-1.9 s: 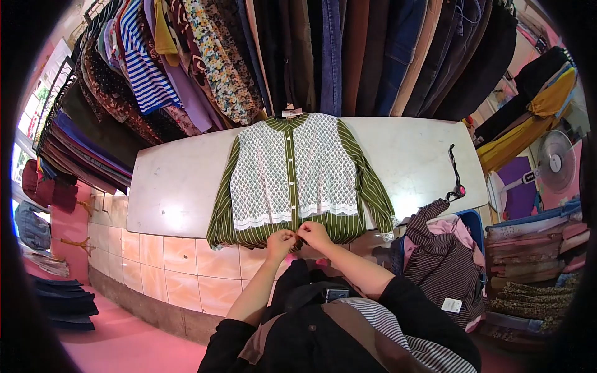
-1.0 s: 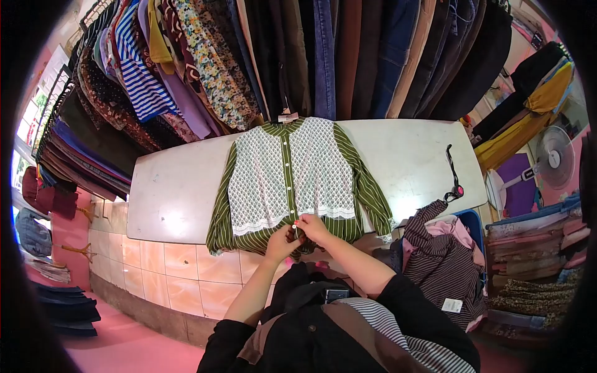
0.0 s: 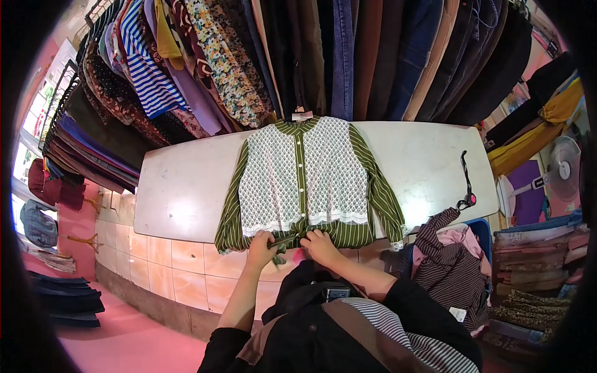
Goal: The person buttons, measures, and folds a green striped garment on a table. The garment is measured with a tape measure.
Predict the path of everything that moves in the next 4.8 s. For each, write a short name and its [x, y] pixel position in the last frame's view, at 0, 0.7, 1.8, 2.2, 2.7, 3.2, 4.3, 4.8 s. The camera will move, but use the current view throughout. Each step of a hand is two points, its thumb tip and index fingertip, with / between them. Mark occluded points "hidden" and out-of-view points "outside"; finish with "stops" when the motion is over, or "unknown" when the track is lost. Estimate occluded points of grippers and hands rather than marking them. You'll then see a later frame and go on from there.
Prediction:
green striped shirt with white lace on a hanger: [301, 188] [302, 196] [302, 200] [302, 194] [301, 194] [272, 193] [276, 173] [276, 176]
left hand: [276, 247]/[272, 241] [292, 268]/[292, 268] [303, 272]/[304, 269] [308, 269]/[308, 266] [269, 232]/[258, 222] [244, 223]/[223, 207] [334, 157]/[332, 138] unknown
right hand: [309, 248]/[306, 244] [308, 266]/[309, 262] [308, 270]/[309, 269] [311, 263]/[314, 265] [386, 232]/[395, 220] [430, 176]/[429, 172] [400, 173]/[413, 160] [468, 192]/[478, 196]

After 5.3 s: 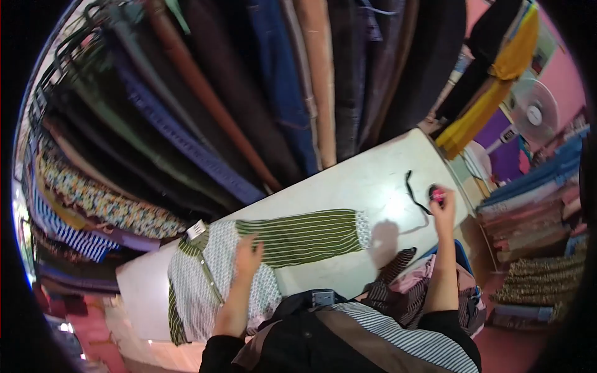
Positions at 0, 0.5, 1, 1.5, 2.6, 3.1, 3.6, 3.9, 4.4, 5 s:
green striped shirt with white lace on a hanger: [216, 284] [217, 289] [217, 289] [217, 289] [220, 296] [246, 290] [256, 290] stops
pink and black tape measure with strap: [437, 195] [302, 257] [378, 217] [378, 217] [208, 257] [259, 242] [271, 240] [209, 279] [196, 288] [208, 267]
left hand: [260, 245]/[255, 235] [291, 255]/[294, 254] [237, 226]/[234, 226] [237, 225]/[236, 227] [179, 337]/[165, 334] [168, 324]/[165, 320] [170, 324]/[155, 309] [165, 317]/[154, 307] [169, 310]/[169, 308] [157, 317]/[156, 317]
right hand: [431, 203]/[437, 189] [305, 258]/[305, 253] [374, 215]/[380, 216] [374, 215]/[379, 216] [207, 268]/[200, 259] [254, 252]/[251, 240] [265, 250]/[266, 237] [202, 289]/[202, 279] [188, 294]/[192, 288] [203, 269]/[210, 264]

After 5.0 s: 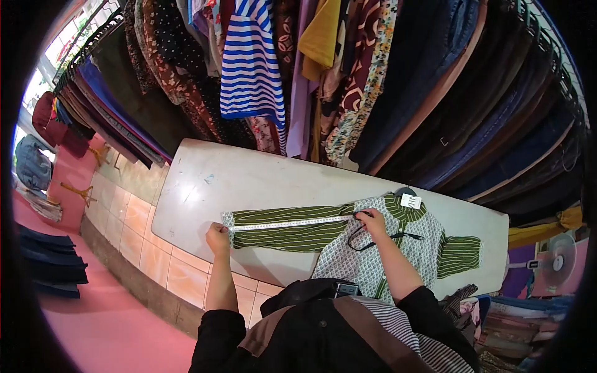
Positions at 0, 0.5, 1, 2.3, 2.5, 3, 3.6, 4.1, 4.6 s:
green striped shirt with white lace on a hanger: [388, 256] [388, 256] [388, 256] [376, 258] [351, 255] [354, 252] [403, 243] [395, 236] [391, 231]
pink and black tape measure with strap: [360, 215] [341, 234] [436, 278] [425, 228] [404, 232] [422, 264] [472, 265] [470, 264] [415, 283]
left hand: [223, 229]/[222, 228] [278, 231]/[279, 227] [322, 249]/[323, 247] [379, 297]/[357, 270] [343, 295]/[326, 264] [339, 264]/[317, 245] [376, 259]/[367, 240] [359, 246]/[341, 218] [386, 279]/[390, 270]
right hand: [357, 215]/[361, 213] [339, 237]/[338, 227] [431, 278]/[434, 273] [420, 239]/[426, 222] [401, 242]/[405, 224] [415, 269]/[428, 259] [467, 265]/[476, 265] [467, 265]/[475, 264] [415, 282]/[411, 277]

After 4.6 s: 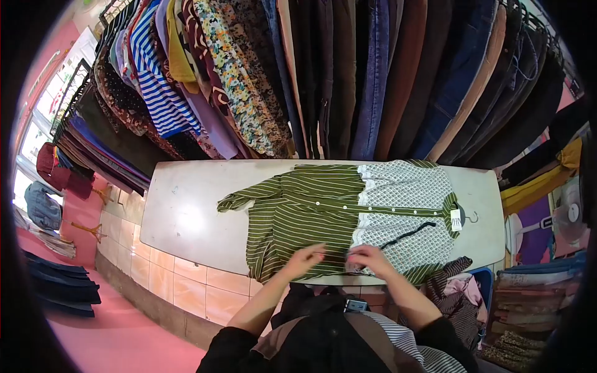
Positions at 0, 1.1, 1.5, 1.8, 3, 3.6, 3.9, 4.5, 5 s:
green striped shirt with white lace on a hanger: [347, 214] [347, 214] [347, 214] [347, 214] [347, 214] [347, 207] [312, 212] [282, 226] [296, 232]
pink and black tape measure with strap: [354, 260] [347, 256] [407, 231] [459, 227] [449, 230] [488, 231] [510, 231] [460, 237] [460, 237]
left hand: [319, 257]/[324, 248] [340, 259]/[345, 255] [278, 227]/[278, 226] [254, 222]/[253, 222] [264, 218]/[264, 217] [339, 223]/[336, 209] [292, 223]/[289, 216] [255, 245]/[246, 239] [263, 256]/[255, 250]
right hand: [351, 258]/[350, 253] [350, 259]/[349, 253] [406, 230]/[407, 229] [451, 227]/[461, 224] [439, 230]/[445, 227] [481, 236]/[491, 229] [505, 229]/[511, 236] [376, 252]/[387, 251] [386, 267]/[395, 265]

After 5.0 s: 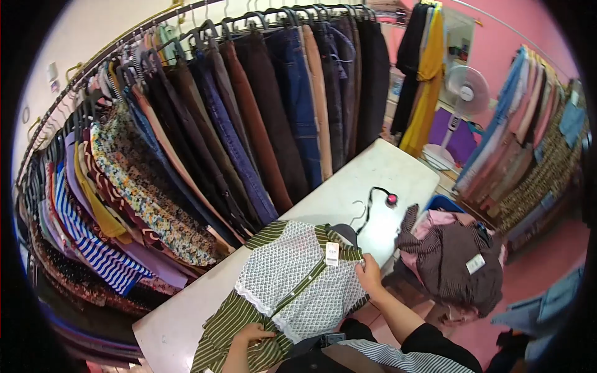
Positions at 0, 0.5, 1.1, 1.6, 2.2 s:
green striped shirt with white lace on a hanger: [280, 303] [359, 344] hidden hidden hidden
left hand: [273, 335]/[264, 337] [357, 294]/[358, 266] unknown
right hand: [359, 264]/[363, 257] [438, 340]/[447, 333] unknown

